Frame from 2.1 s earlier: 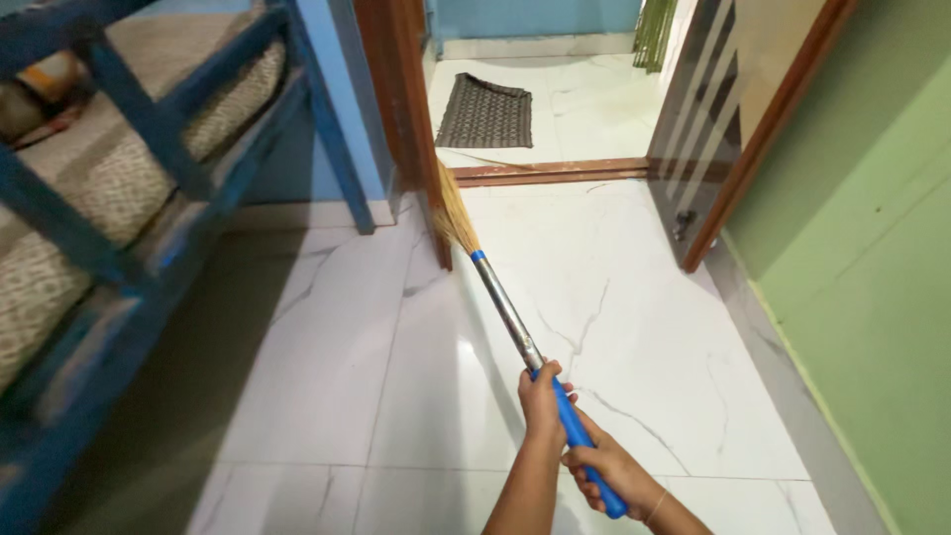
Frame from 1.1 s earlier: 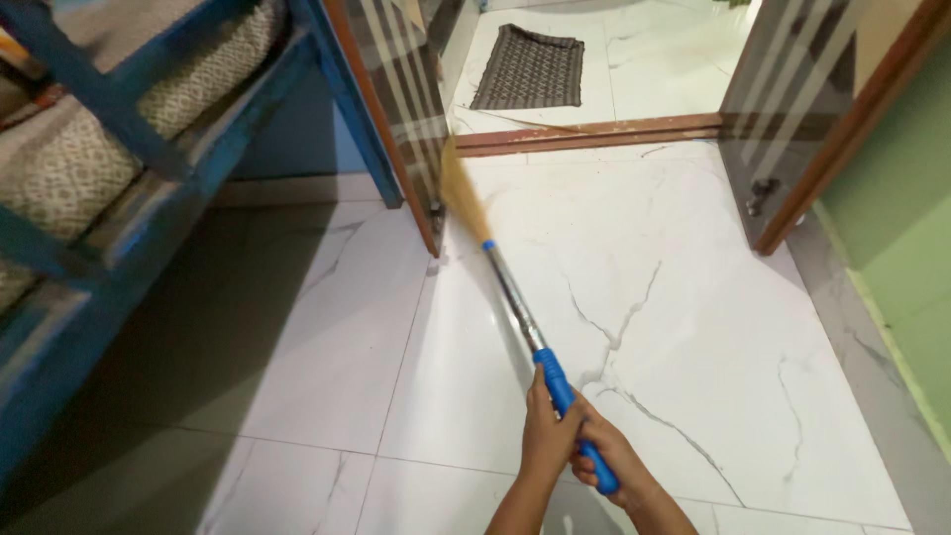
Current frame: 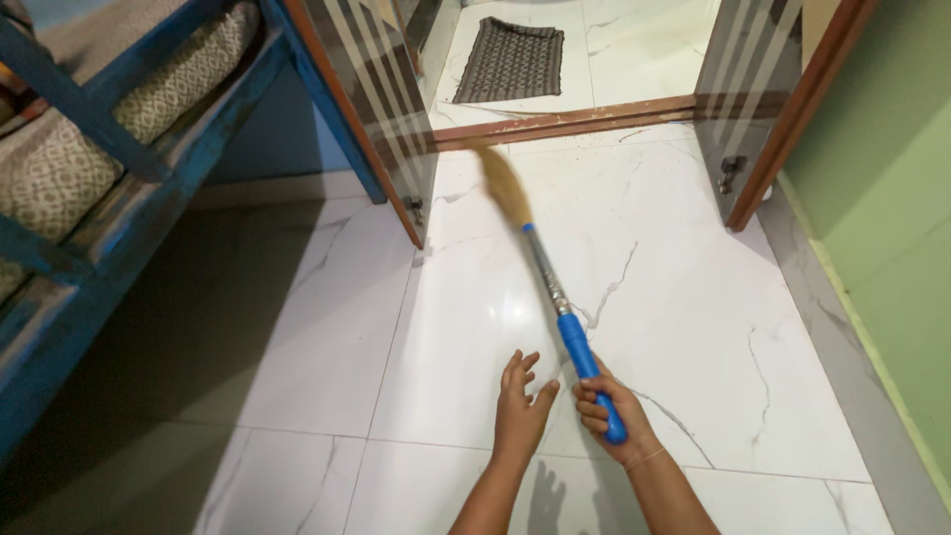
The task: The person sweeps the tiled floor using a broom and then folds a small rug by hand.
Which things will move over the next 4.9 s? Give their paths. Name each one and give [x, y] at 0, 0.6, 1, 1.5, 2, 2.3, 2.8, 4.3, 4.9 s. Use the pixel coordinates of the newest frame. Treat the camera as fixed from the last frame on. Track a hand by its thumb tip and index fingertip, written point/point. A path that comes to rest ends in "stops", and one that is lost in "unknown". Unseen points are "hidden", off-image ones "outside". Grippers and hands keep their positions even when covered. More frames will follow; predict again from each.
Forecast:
grass broom with blue and steel handle: [547, 273] [518, 300] [573, 265] [542, 288] [571, 264] [512, 305] [557, 317] [699, 239] [698, 233]
left hand: [556, 384]/[536, 354] [549, 386]/[529, 361] [553, 390]/[537, 363] [546, 392]/[529, 367] [542, 391]/[533, 364] [520, 394]/[519, 376] [530, 393]/[533, 374] [595, 393]/[604, 372] [614, 398]/[621, 383]
right hand: [589, 383]/[578, 347] [573, 404]/[564, 368] [600, 398]/[609, 342] [654, 368]/[662, 381] [625, 387]/[623, 377] [614, 383]/[625, 399] [644, 453]/[640, 450] [685, 342]/[702, 303] [718, 323]/[719, 308]

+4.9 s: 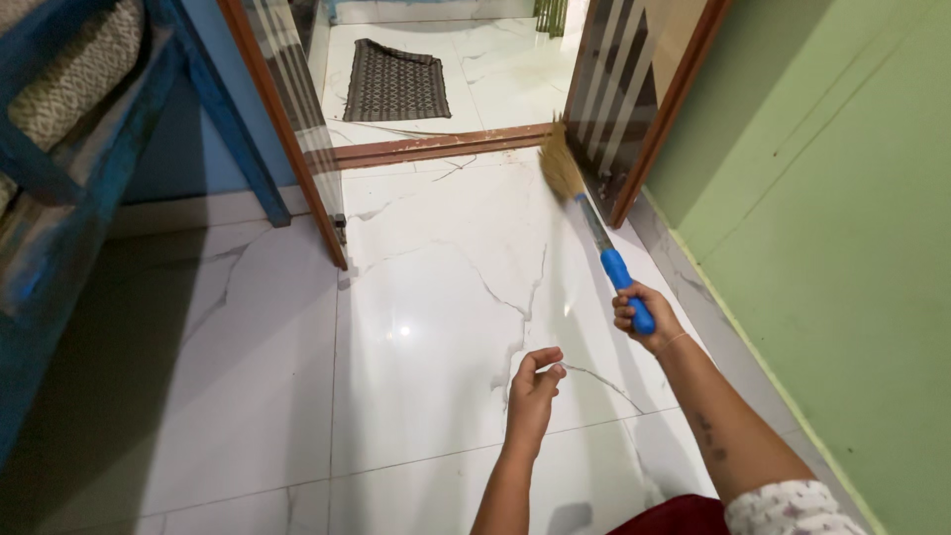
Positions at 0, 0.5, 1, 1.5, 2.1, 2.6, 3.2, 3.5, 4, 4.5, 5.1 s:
grass broom with blue and steel handle: [596, 226] [601, 235] [538, 247] [508, 316] [591, 168] [570, 240] [483, 288] [536, 255] [452, 292] [532, 246] [468, 290]
left hand: [559, 367]/[560, 355] [547, 359]/[548, 347] [540, 360]/[542, 346] [503, 361]/[503, 347] [502, 368]/[504, 357] [519, 370]/[522, 358] [506, 385]/[500, 372] [536, 376]/[523, 358] [520, 361]/[471, 343] [566, 336]/[538, 315] [520, 363]/[493, 349]
right hand: [619, 296]/[617, 285] [624, 333]/[618, 300] [562, 360]/[565, 314] [619, 417]/[613, 374] [663, 250]/[658, 219] [587, 320]/[593, 309] [542, 375]/[532, 368] [561, 353]/[554, 337] [528, 392]/[510, 375] [563, 365]/[557, 349] [525, 393]/[510, 371]

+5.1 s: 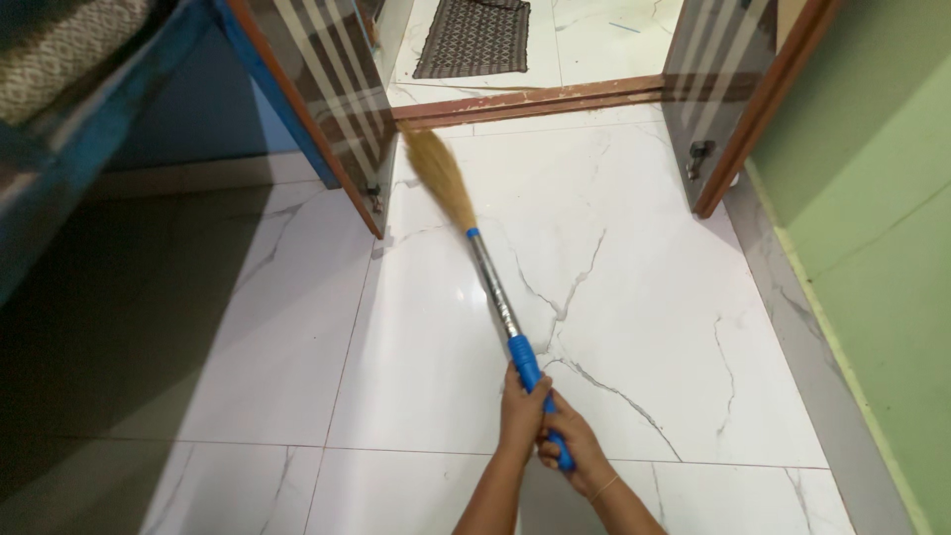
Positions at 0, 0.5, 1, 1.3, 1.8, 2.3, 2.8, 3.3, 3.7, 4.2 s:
grass broom with blue and steel handle: [496, 288] [557, 254] [488, 292] [548, 269] [620, 274] [512, 259] [589, 249] [521, 268] [526, 281] [561, 260]
left hand: [545, 379]/[520, 356] [587, 364]/[557, 333] [536, 383]/[514, 360] [577, 368]/[551, 341] [614, 380]/[594, 350] [570, 379]/[534, 352] [603, 376]/[575, 340] [568, 388]/[534, 357] [570, 381]/[538, 352] [582, 379]/[555, 341]
right hand: [540, 418]/[531, 387] [579, 396]/[572, 371] [532, 423]/[527, 382] [562, 406]/[561, 368] [597, 402]/[608, 363] [561, 414]/[557, 365] [583, 395]/[585, 355] [558, 411]/[553, 371] [560, 402]/[550, 375] [565, 395]/[574, 358]

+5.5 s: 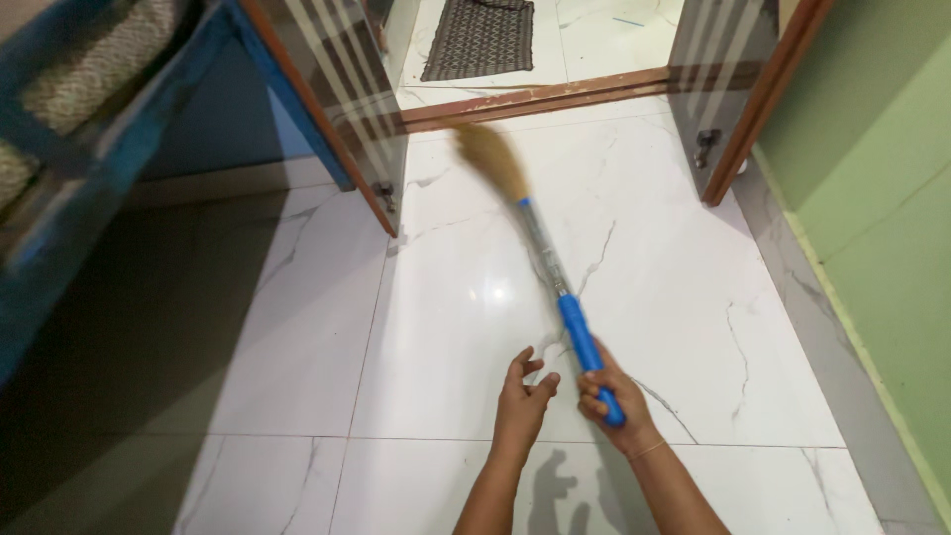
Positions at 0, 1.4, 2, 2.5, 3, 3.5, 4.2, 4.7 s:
grass broom with blue and steel handle: [547, 256] [669, 216] [507, 257] [623, 208] [541, 252] [545, 225] [609, 222] [517, 268]
left hand: [557, 377]/[530, 350] [589, 379]/[561, 351] [563, 358]/[555, 342] [564, 354]/[554, 342] [547, 361]/[515, 347] [557, 357]/[529, 338] [542, 363]/[513, 343] [540, 366]/[513, 347]
right hand: [589, 374]/[578, 336] [630, 361]/[665, 313] [602, 383]/[576, 364] [623, 371]/[637, 309] [618, 355]/[618, 364] [587, 392]/[589, 325] [607, 374]/[625, 312] [593, 369]/[584, 350]

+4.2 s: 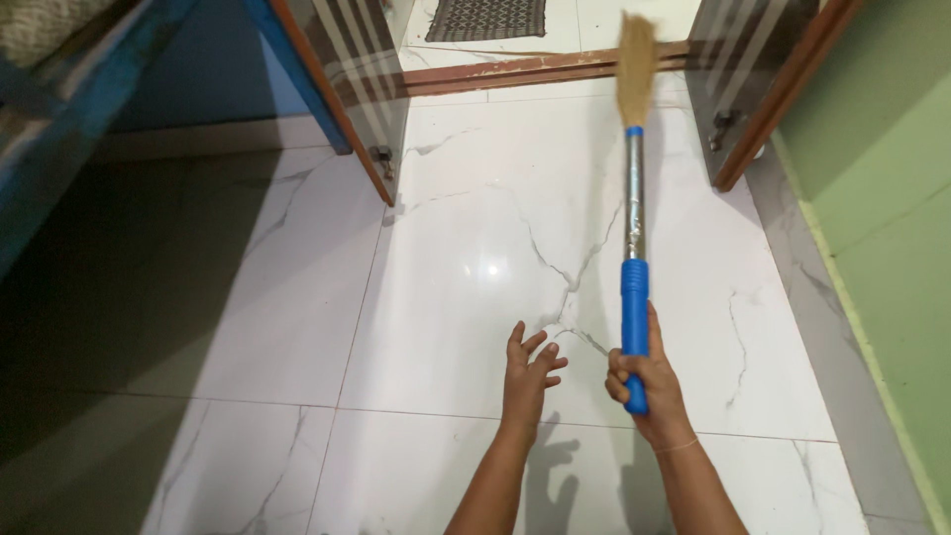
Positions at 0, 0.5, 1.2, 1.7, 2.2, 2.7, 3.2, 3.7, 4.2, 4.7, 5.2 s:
grass broom with blue and steel handle: [635, 204] [529, 245] [557, 225] [594, 186] [618, 159] [615, 242] [809, 168] [838, 237] [718, 211] [730, 290] [711, 302]
striped wooden door panel: [755, 77] [755, 77] [755, 77] [755, 77] [755, 77] [755, 77] [755, 77] outside outside outside outside
left hand: [551, 346]/[520, 323] [548, 348]/[520, 327] [552, 345]/[534, 318] [559, 322]/[551, 298] [560, 312]/[561, 297] [591, 319]/[585, 308] [766, 362]/[739, 279] [825, 336]/[794, 351] [711, 311]/[698, 320] [670, 351]/[665, 342] [642, 354]/[642, 346]
right hand: [620, 361]/[641, 299] [602, 355]/[592, 335] [589, 403]/[590, 335] [627, 302]/[627, 278] [636, 287]/[639, 246] [614, 374]/[627, 328] [676, 407]/[748, 366] [771, 387]/[763, 380] [676, 377]/[678, 360] [686, 393]/[680, 392] [680, 414]/[705, 384]

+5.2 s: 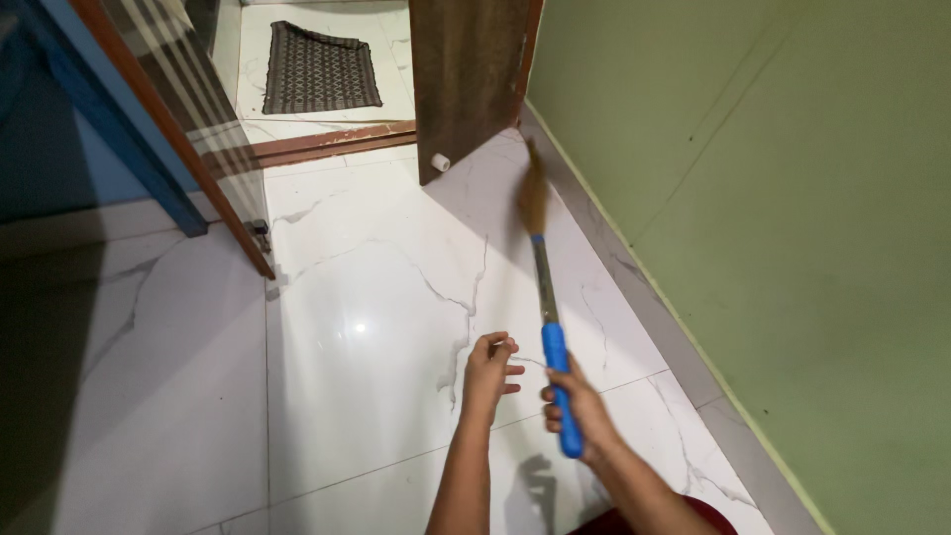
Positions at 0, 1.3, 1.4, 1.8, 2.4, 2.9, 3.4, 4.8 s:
grass broom with blue and steel handle: [545, 287] [550, 261] [576, 266] [532, 287] [445, 295] [427, 214] [446, 230] [520, 276]
striped wooden door panel: [471, 77] [471, 77] [471, 77] [471, 77] [471, 77] [471, 77] [460, 35] [553, 69]
left hand: [509, 341]/[507, 337] [484, 348]/[486, 341] [482, 356]/[483, 348] [491, 365]/[493, 357] [473, 336]/[478, 330] [462, 276]/[417, 256] [469, 311]/[442, 267] [521, 338]/[502, 303]
right hand: [546, 374]/[556, 350] [616, 345]/[611, 316] [632, 366]/[627, 336] [585, 366]/[577, 346] [572, 414]/[534, 366] [454, 321]/[444, 289] [451, 352]/[461, 309] [493, 406]/[517, 357]

